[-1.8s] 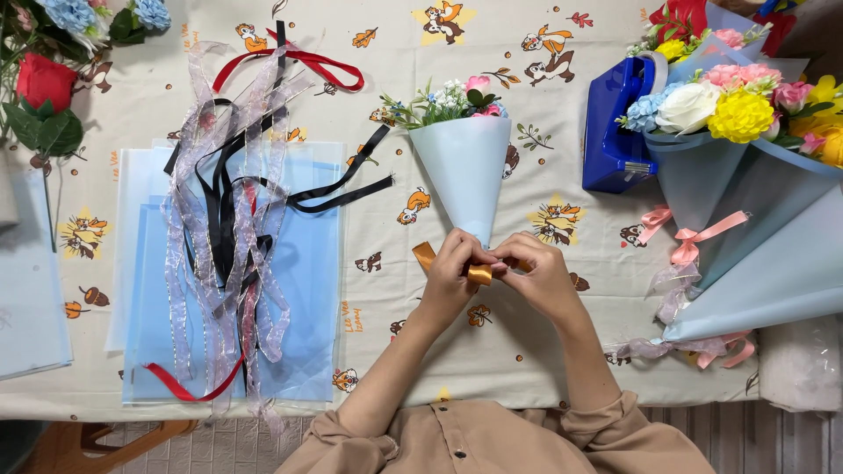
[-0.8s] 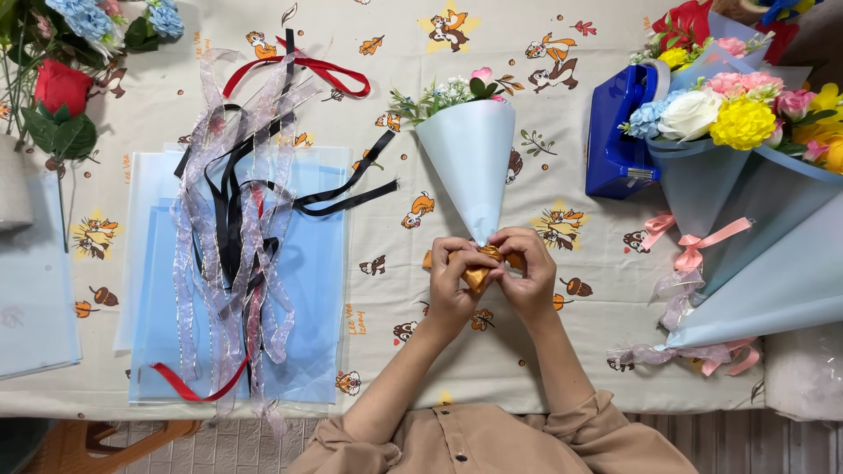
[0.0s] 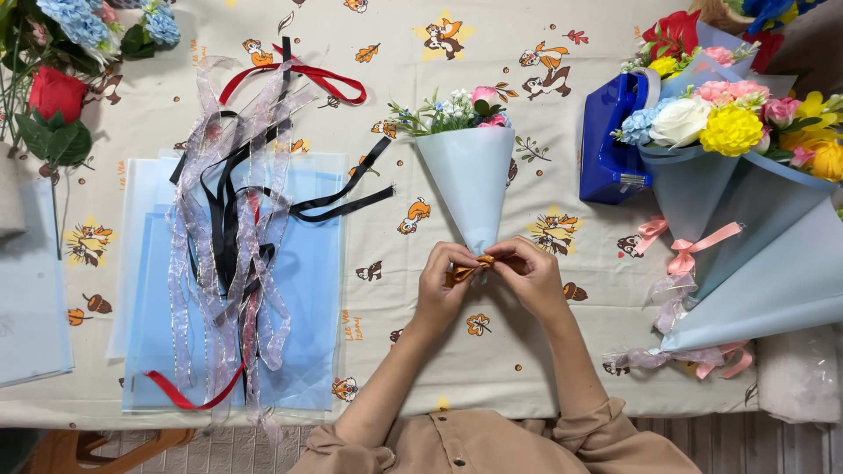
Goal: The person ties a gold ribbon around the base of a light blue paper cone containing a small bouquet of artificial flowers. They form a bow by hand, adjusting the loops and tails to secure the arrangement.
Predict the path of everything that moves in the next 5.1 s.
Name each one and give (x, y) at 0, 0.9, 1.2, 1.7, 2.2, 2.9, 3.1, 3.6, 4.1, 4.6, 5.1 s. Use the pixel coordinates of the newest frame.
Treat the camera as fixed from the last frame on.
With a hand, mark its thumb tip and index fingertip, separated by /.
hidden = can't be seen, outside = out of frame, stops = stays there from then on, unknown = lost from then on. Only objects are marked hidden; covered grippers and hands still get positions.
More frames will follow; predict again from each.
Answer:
gold satin ribbon: (482, 262) (484, 261) (494, 255) (504, 249) (494, 249) (495, 250) (495, 251) (499, 251) (493, 253) (497, 257) (496, 260)
left hand: (479, 266)/(472, 266) (480, 261)/(473, 262) (476, 262)/(470, 260) (482, 278)/(472, 279) (451, 260)/(443, 242) (497, 298)/(494, 298) (506, 331)/(509, 304) (482, 286)/(480, 275) (461, 262)/(464, 251) (453, 255)/(448, 236) (463, 263)/(449, 228)
right hand: (491, 262)/(488, 251) (490, 269)/(503, 243) (523, 239)/(528, 236) (540, 213)/(548, 208) (554, 220)/(560, 209) (513, 276)/(506, 255) (512, 284)/(505, 259) (532, 282)/(529, 273) (545, 276)/(548, 274) (564, 277)/(568, 265) (575, 268)/(580, 257)

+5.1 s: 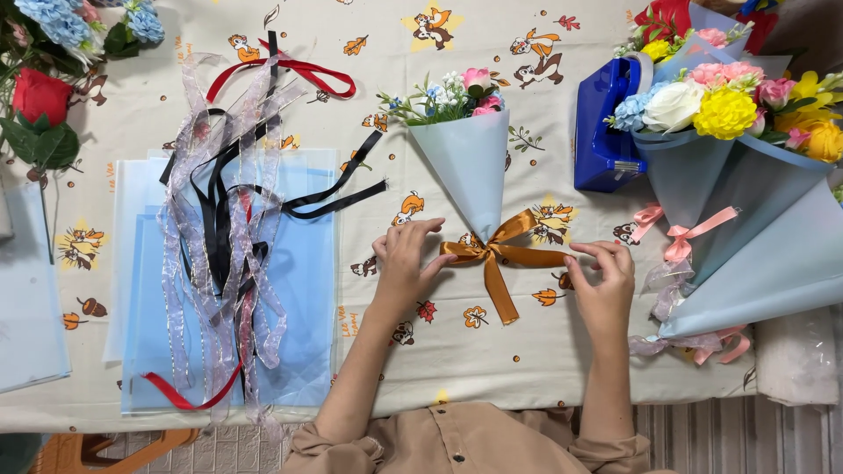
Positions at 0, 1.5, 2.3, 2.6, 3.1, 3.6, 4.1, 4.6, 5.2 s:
gold satin ribbon: (490, 252) (493, 251) (493, 249) (495, 245) (505, 240) (503, 244) (506, 234) (518, 232) (520, 235)
left hand: (456, 256)/(441, 220) (484, 257)/(478, 241) (459, 252)/(447, 238) (475, 248)/(467, 237) (501, 227)/(499, 221) (491, 227)/(499, 219) (489, 231)/(499, 220) (509, 243)/(504, 227) (497, 245)/(500, 239)
right hand: (569, 257)/(574, 246) (514, 230)/(518, 234) (528, 213)/(519, 197) (528, 201)/(510, 185) (527, 222)/(510, 215) (513, 235)/(511, 217) (518, 225)/(524, 220) (540, 208)/(538, 237) (561, 203)/(563, 204)

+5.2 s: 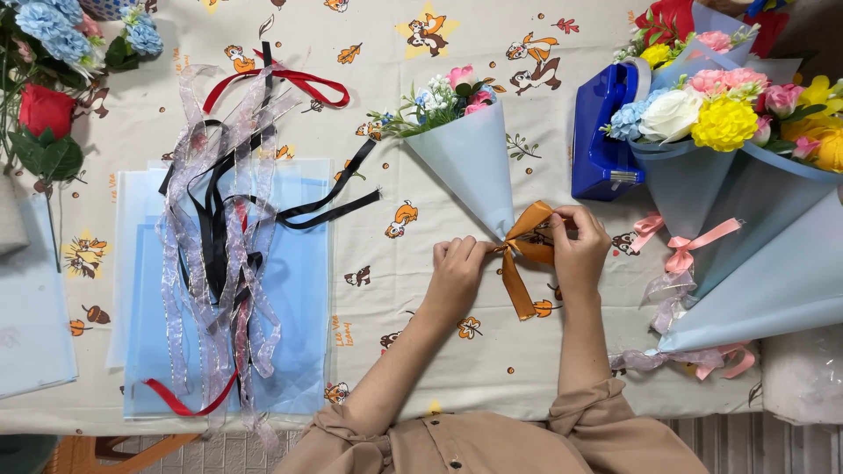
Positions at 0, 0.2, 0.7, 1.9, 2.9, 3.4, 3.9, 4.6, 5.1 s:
small bouquet in light blue paper cone: (462, 150) (459, 153) (457, 155) (455, 155) (452, 160) (452, 159) (445, 168) stops
gold satin ribbon: (512, 246) (507, 248) (501, 248) (498, 254) (492, 250) (494, 255) (475, 262) (477, 250) (473, 253)
left hand: (488, 256)/(492, 250) (481, 259)/(481, 248) (459, 260)/(456, 256) (484, 274)/(480, 242) (474, 268)/(480, 245) (471, 265)/(469, 263) (473, 263)/(474, 256) (449, 269)/(448, 253) (432, 265)/(444, 249)
right hand: (554, 214)/(556, 215) (544, 227)/(556, 213) (503, 266)/(503, 256) (505, 242)/(493, 248) (495, 265)/(494, 263) (513, 250)/(502, 255) (484, 278)/(488, 255) (485, 268)/(487, 270) (462, 279)/(471, 258)

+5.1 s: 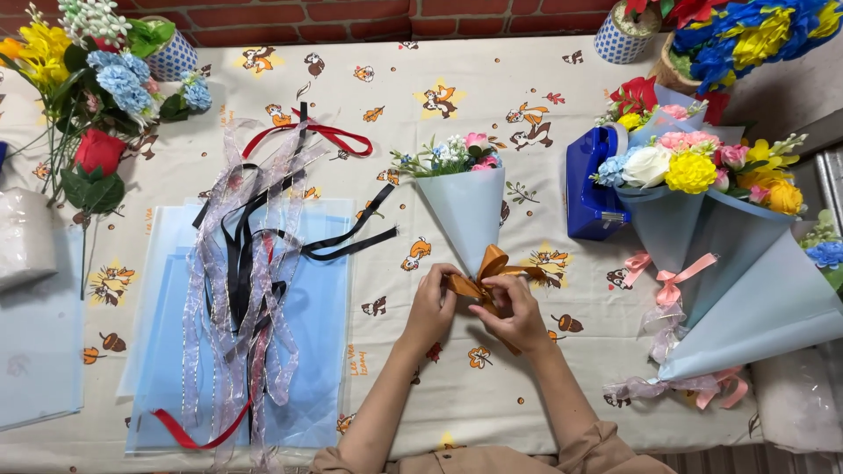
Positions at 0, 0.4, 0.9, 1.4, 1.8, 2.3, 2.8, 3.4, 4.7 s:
gold satin ribbon: (485, 279) (483, 295) (481, 307) (489, 299) (489, 281) (486, 284) (480, 287) (491, 291) (484, 294)
left hand: (447, 292)/(458, 276) (440, 295)/(451, 281) (483, 334)/(469, 294) (463, 281)/(464, 278) (460, 274)/(465, 271) (462, 279)/(457, 263) (458, 278)/(456, 264) (492, 303)/(476, 277) (464, 288)/(471, 276)
right hand: (475, 304)/(484, 283) (529, 278)/(522, 272) (487, 295)/(498, 289) (501, 288)/(506, 289) (478, 291)/(488, 285) (491, 283)/(487, 277) (479, 293)/(482, 290) (504, 281)/(496, 287) (500, 288)/(492, 296)

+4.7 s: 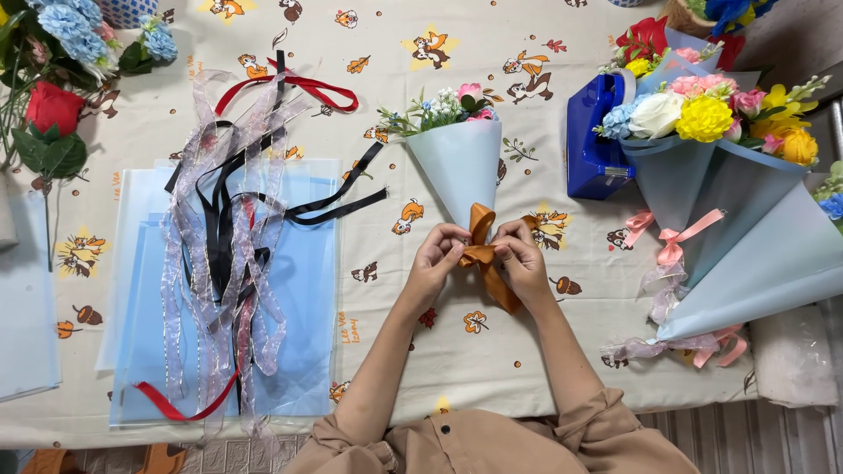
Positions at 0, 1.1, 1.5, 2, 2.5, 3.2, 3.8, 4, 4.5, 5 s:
gold satin ribbon: (482, 252) (486, 249) (482, 245) (480, 247) (478, 243) (480, 251) (484, 251) (484, 250) (491, 272) (504, 262)
left hand: (461, 244)/(469, 232) (458, 245)/(450, 257) (436, 235)/(443, 227) (457, 237)/(441, 234) (438, 224)/(433, 228) (458, 239)/(448, 232) (477, 250)/(472, 239) (473, 243)/(473, 241) (476, 250)/(477, 242) (498, 285)/(492, 262)
right hand: (499, 245)/(490, 254) (525, 230)/(521, 214) (511, 237)/(509, 236) (513, 238)/(511, 240) (513, 240)/(509, 245) (505, 237)/(510, 225) (494, 241)/(491, 235) (496, 239)/(490, 234) (523, 243)/(505, 233) (535, 226)/(525, 216)

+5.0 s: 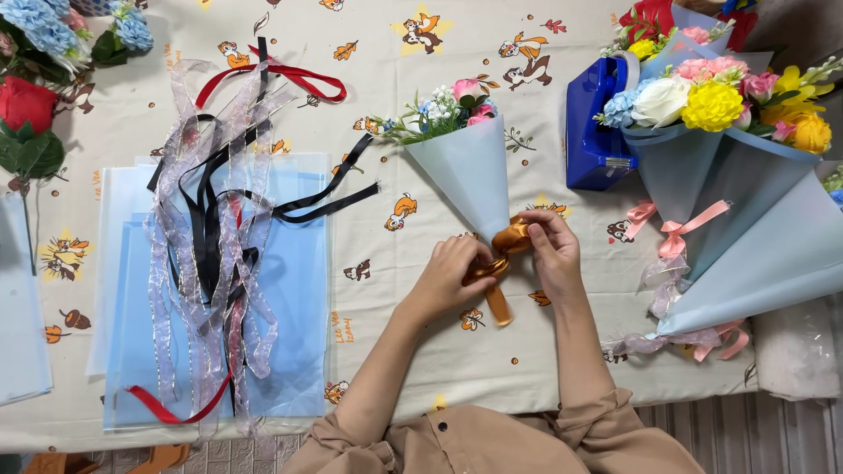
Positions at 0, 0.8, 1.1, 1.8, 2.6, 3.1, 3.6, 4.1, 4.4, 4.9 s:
gold satin ribbon: (499, 261) (483, 253) (482, 251) (485, 256) (478, 261) (476, 262) (470, 261) (475, 254) stops
left hand: (494, 284)/(487, 261) (457, 242)/(474, 250) (452, 238)/(477, 247) (454, 239)/(477, 248) (454, 241)/(468, 233) (445, 247)/(443, 238) (414, 241)/(430, 238) (445, 255)/(457, 235) (453, 254)/(453, 239) (453, 254)/(455, 245)
right hand: (531, 223)/(521, 212) (498, 253)/(496, 245) (500, 265)/(495, 257) (518, 300)/(513, 293) (519, 282)/(511, 276) (495, 283)/(488, 276) (459, 271)/(453, 247) (464, 258)/(468, 243) stops

